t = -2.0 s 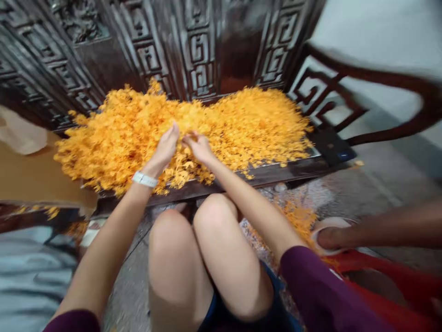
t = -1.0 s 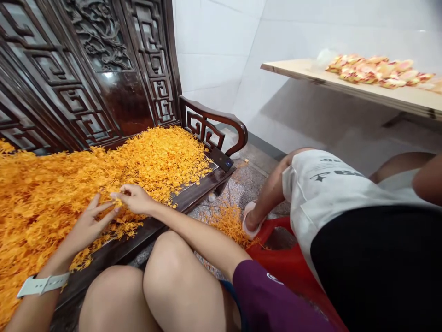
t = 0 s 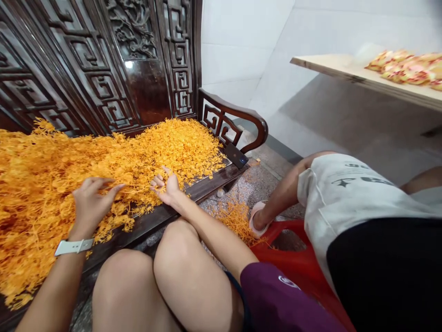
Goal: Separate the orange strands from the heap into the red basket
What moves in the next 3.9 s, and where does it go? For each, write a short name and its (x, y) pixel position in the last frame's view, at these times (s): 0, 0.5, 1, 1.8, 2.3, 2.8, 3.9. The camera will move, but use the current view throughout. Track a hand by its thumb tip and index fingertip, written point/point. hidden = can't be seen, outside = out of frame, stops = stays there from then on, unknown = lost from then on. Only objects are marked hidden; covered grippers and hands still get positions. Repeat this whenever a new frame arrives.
orange branching sprig: (153, 184) (164, 180) (124, 196) (110, 180) (98, 184) (115, 178) (131, 161)
left hand: (121, 182)/(115, 181) (113, 182)/(108, 182) (92, 177)/(95, 190) (112, 178)/(99, 160) (97, 169)/(87, 158) (100, 154)/(90, 153) (87, 175)/(88, 158)
right hand: (167, 159)/(165, 178) (176, 158)/(175, 174) (121, 193)/(131, 192) (99, 179)/(110, 179) (91, 184)/(108, 180) (105, 195)/(114, 185) (112, 166)/(138, 165)

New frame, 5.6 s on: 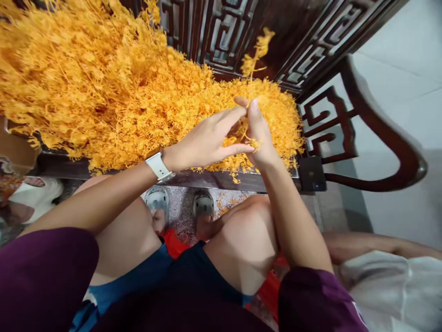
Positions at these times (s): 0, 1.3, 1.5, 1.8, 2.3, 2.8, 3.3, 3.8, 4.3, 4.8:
orange branching sprig: (250, 97) (225, 105) (228, 104) (237, 110) (231, 114) (209, 100) (222, 108) (211, 86) (205, 98) (222, 116)
left hand: (247, 146)/(255, 117) (238, 96)/(227, 104) (237, 96)/(228, 107) (246, 111)/(234, 116) (236, 95)/(224, 113) (219, 85)/(213, 95) (233, 104)/(222, 107) (219, 83)/(203, 93) (214, 96)/(205, 100) (233, 124)/(205, 131)
right hand: (249, 107)/(223, 106) (233, 110)/(241, 111) (240, 104)/(244, 110) (242, 100)/(247, 113) (247, 112)/(245, 115) (286, 89)/(263, 106) (239, 107)/(242, 113) (221, 174)/(224, 172) (289, 82)/(269, 103) (227, 104)/(230, 116)

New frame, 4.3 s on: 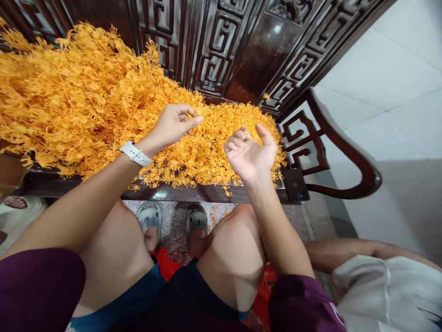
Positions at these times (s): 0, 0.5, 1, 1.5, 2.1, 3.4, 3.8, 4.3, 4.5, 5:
orange branching sprig: (196, 121) (212, 137) (214, 139) (196, 121) (202, 124) (213, 134) (195, 119) (203, 127) (203, 127) (215, 132)
left hand: (204, 120)/(196, 122) (221, 143)/(197, 149) (225, 144)/(211, 152) (206, 101)/(206, 119) (209, 105)/(211, 120) (220, 127)/(218, 124) (198, 100)/(202, 99) (208, 108)/(204, 113) (208, 107)/(206, 114) (218, 122)/(215, 121)
right hand: (262, 113)/(249, 127) (215, 128)/(219, 137) (217, 132)/(220, 142) (259, 140)/(245, 150) (235, 120)/(231, 130) (225, 127)/(229, 136) (240, 142)/(231, 145) (202, 149)/(209, 132) (199, 152)/(202, 134) (221, 131)/(218, 130)

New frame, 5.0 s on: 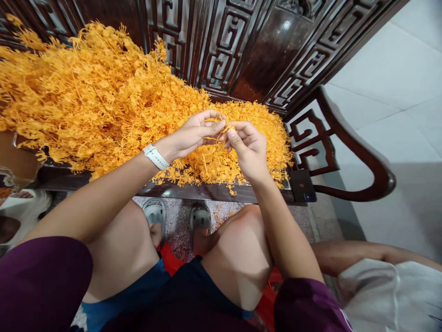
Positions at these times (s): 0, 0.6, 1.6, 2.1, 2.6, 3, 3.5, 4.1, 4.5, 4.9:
orange branching sprig: (222, 130) (221, 137) (212, 128) (216, 130) (191, 115) (205, 122) (217, 117) (204, 114) (196, 104) (202, 108)
left hand: (226, 121)/(222, 119) (232, 123)/(224, 137) (217, 114)/(214, 116) (224, 130)/(220, 124) (193, 95)/(191, 97) (207, 104)/(210, 109) (228, 125)/(223, 129) (204, 117)/(201, 116) (206, 107)/(201, 115) (216, 114)/(208, 122)
right hand: (229, 129)/(226, 129) (238, 124)/(238, 133) (267, 116)/(250, 123) (221, 137)/(223, 141) (268, 119)/(248, 130) (216, 142)/(221, 127) (224, 129)/(229, 135) (234, 170)/(231, 170) (243, 123)/(245, 129) (250, 123)/(253, 126)

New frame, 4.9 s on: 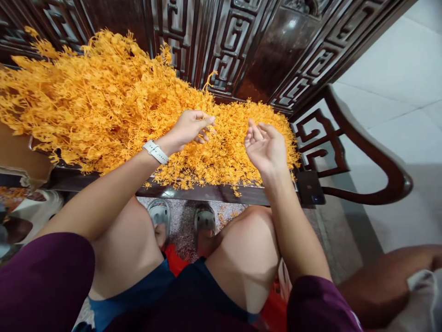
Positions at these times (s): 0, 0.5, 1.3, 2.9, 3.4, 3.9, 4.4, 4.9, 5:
orange branching sprig: (207, 111) (215, 114) (216, 96) (276, 121) (253, 130) (284, 121) (326, 127) (268, 131) (261, 132)
left hand: (221, 117)/(212, 125) (228, 122)/(219, 131) (189, 76)/(202, 91) (191, 213)/(189, 205) unknown
right hand: (255, 125)/(258, 128) (215, 140)/(221, 140) (217, 136)/(225, 133) (253, 118)/(261, 131) (266, 115)/(261, 133) (266, 119)/(277, 130) (321, 107)/(308, 130) (273, 133)/(279, 133) (262, 134)/(267, 131)

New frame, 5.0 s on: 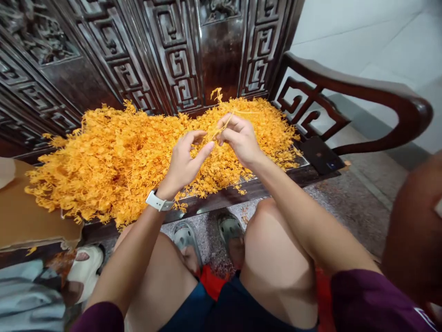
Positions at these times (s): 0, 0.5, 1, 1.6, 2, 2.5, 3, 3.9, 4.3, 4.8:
orange branching sprig: (215, 132) (188, 138) (198, 140) (188, 142) (189, 142) (190, 140) (187, 144) (179, 153) (181, 155) (169, 159)
left hand: (212, 145)/(208, 134) (187, 137)/(188, 147) (201, 143)/(205, 148) (191, 135)/(194, 128) (187, 135)/(194, 130) (184, 135)/(188, 130) (191, 138)/(195, 136) (176, 143)/(175, 146) (180, 147)/(178, 147) (161, 139)/(154, 141)
right hand: (216, 134)/(219, 129) (188, 139)/(192, 136) (197, 139)/(203, 131) (191, 156)/(196, 144) (196, 150)/(195, 145) (196, 144)/(196, 139) (186, 143)/(192, 149) (179, 134)/(192, 143) (189, 132)/(189, 144) (247, 84)/(236, 89)

